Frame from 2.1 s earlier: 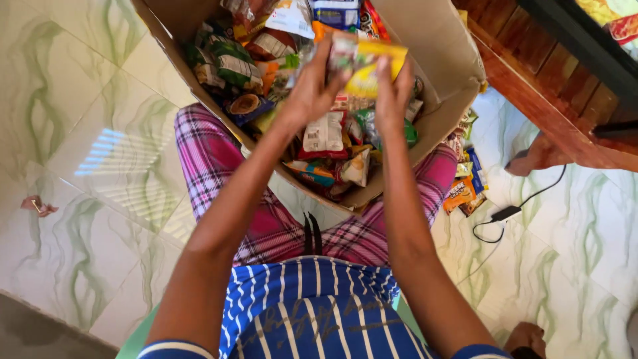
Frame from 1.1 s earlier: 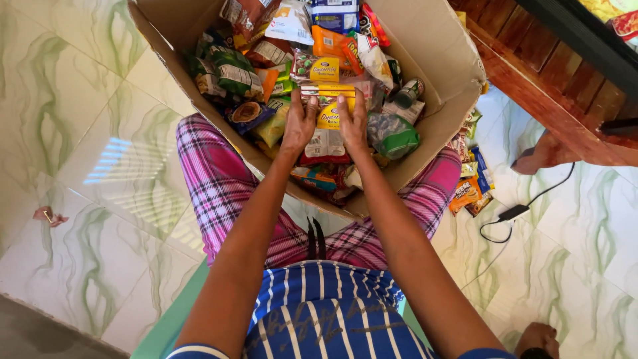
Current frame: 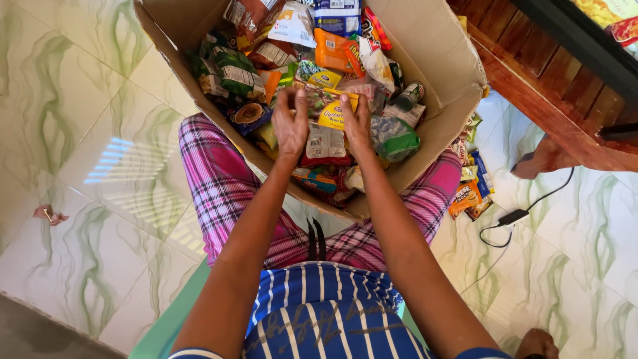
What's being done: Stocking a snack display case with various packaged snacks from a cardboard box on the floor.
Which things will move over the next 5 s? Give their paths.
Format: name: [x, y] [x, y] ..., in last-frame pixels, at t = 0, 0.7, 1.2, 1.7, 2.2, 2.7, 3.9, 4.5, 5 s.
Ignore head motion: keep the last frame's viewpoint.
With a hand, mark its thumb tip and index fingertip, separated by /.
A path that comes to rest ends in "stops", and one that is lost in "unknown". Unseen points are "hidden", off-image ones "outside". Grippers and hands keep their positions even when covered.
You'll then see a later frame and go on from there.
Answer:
stack of yellow oyster sauce sachets: [327, 106] [329, 112] [332, 114] [331, 115] [336, 111] [338, 108] [340, 110] [334, 117] [333, 116]
left hand: [301, 89]/[296, 89] [300, 106]/[316, 103] [320, 105]/[316, 107] [330, 114]/[318, 101] [333, 114]/[306, 79] [332, 117]/[322, 90] [313, 108]/[324, 111] [331, 114]/[320, 107] [330, 111]/[310, 99]
right hand: [345, 94]/[346, 96] [345, 97]/[344, 98] [342, 97]/[344, 101] [340, 103]/[340, 98] [341, 104]/[345, 92] [339, 113]/[357, 75] [360, 102]/[348, 102] [338, 111]/[347, 94] [333, 114]/[362, 74]

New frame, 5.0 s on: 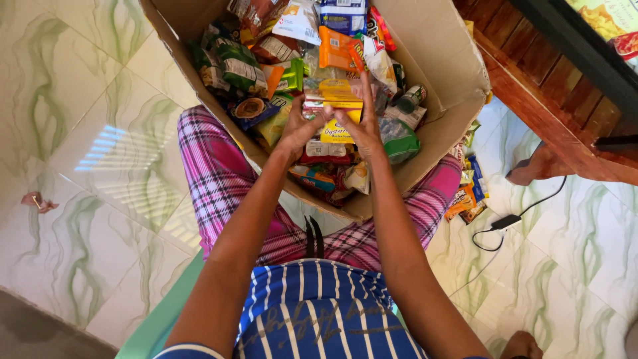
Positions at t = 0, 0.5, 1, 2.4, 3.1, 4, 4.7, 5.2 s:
stack of yellow oyster sauce sachets: [334, 114] [325, 107] [304, 112] [307, 117] [333, 97] [304, 103] [309, 114] [304, 115]
left hand: [331, 109]/[311, 96] [266, 91]/[288, 101] [305, 96]/[304, 98] [316, 100]/[310, 97] [286, 92]/[308, 96] [290, 91]/[305, 87] [313, 99]/[308, 92] [301, 94]/[314, 96]
right hand: [335, 113]/[365, 73] [341, 99]/[345, 95] [315, 115]/[343, 86] [309, 128]/[313, 100] [357, 99]/[342, 96] [372, 94]/[344, 77] [322, 117]/[319, 98] [314, 118]/[323, 88]

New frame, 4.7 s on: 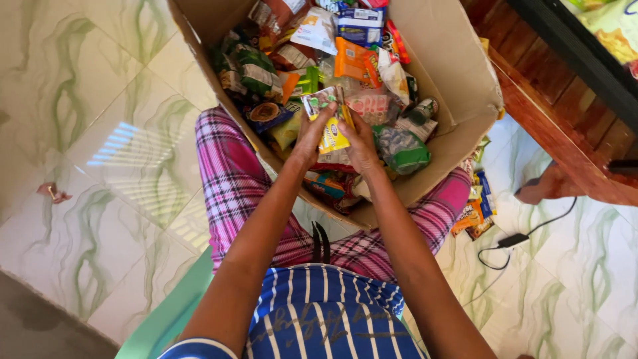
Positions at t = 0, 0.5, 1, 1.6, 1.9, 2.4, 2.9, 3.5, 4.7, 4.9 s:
stack of yellow oyster sauce sachets: [327, 120] [322, 120] [330, 127] [327, 118] [318, 109] [349, 121] [351, 124] [354, 123] [344, 121] [342, 127]
left hand: [332, 105]/[327, 99] [321, 100]/[333, 103] [336, 109]/[341, 111] [314, 96]/[332, 99] [308, 94]/[300, 90] [340, 107]/[315, 85] [355, 126]/[329, 100] [361, 146]/[338, 87] [344, 107]/[330, 93] [320, 93]/[328, 89]
right hand: [340, 123]/[337, 105] [332, 123]/[342, 95] [347, 111]/[353, 88] [366, 111]/[354, 90] [333, 118]/[343, 98] [365, 113]/[365, 98] [369, 110]/[358, 113] [368, 109]/[352, 115] [369, 101]/[366, 100] [370, 106]/[364, 102]

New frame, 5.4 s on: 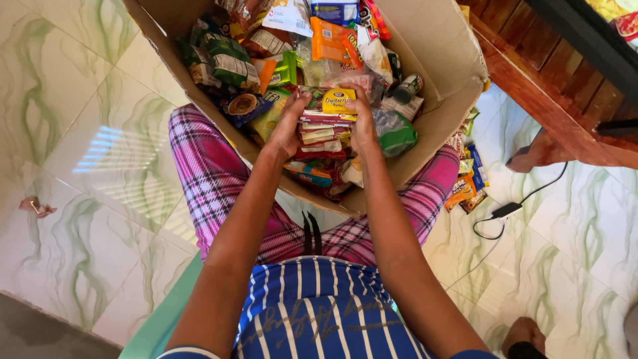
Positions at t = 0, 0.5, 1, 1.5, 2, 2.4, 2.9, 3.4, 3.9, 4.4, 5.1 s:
stack of yellow oyster sauce sachets: [326, 116] [325, 114] [325, 110] [293, 108] [296, 113] [308, 108] [303, 102] [301, 100] [310, 99] [351, 70] outside
left hand: [307, 93]/[310, 88] [309, 95]/[302, 96] [298, 88]/[291, 91] [283, 88]/[295, 87] [296, 94]/[292, 84] [298, 95]/[305, 89] [267, 80]/[298, 74] [269, 80]/[301, 77] [285, 74]/[292, 80] [343, 74]/[329, 47] outside
right hand: [350, 103]/[342, 87] [341, 98]/[340, 82] [346, 97]/[341, 94] [327, 109]/[322, 93] [310, 115]/[315, 89] [324, 103]/[324, 90] [347, 100]/[347, 72] [312, 113]/[329, 84] [314, 104]/[325, 88] [370, 76]/[378, 66] outside

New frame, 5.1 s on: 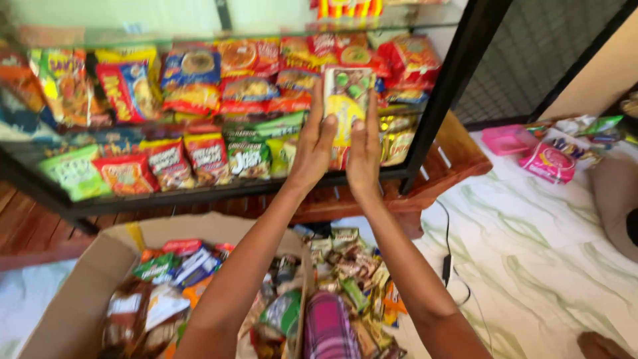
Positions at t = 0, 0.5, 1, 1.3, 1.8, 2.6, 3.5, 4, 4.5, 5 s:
stack of yellow oyster sauce sachets: [348, 104] outside [440, 4] outside outside [432, 8] [429, 10] [431, 10] [433, 10] hidden
left hand: [334, 116]/[318, 81] [418, 3]/outside outside outside outside outside [409, 18]/outside [421, 22]/[409, 1] [419, 21]/[419, 6] [409, 45]/outside
right hand: [359, 120]/[372, 93] [456, 3]/outside [442, 50]/outside [455, 30]/outside [436, 8]/outside [434, 35]/outside unknown

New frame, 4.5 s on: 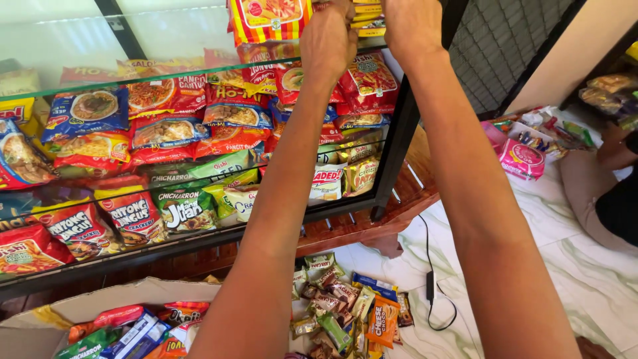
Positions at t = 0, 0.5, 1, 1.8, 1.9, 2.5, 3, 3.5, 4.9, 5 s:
left hand: [353, 31]/[350, 15] [345, 62]/[346, 10] [249, 194]/[233, 155] outside outside outside outside outside outside outside
right hand: [398, 23]/[393, 13] [358, 53]/[355, 10] [251, 180]/[237, 149] outside outside outside outside/[185, 358] [187, 351]/[190, 352] [206, 320]/[211, 304] [211, 316]/[215, 298]

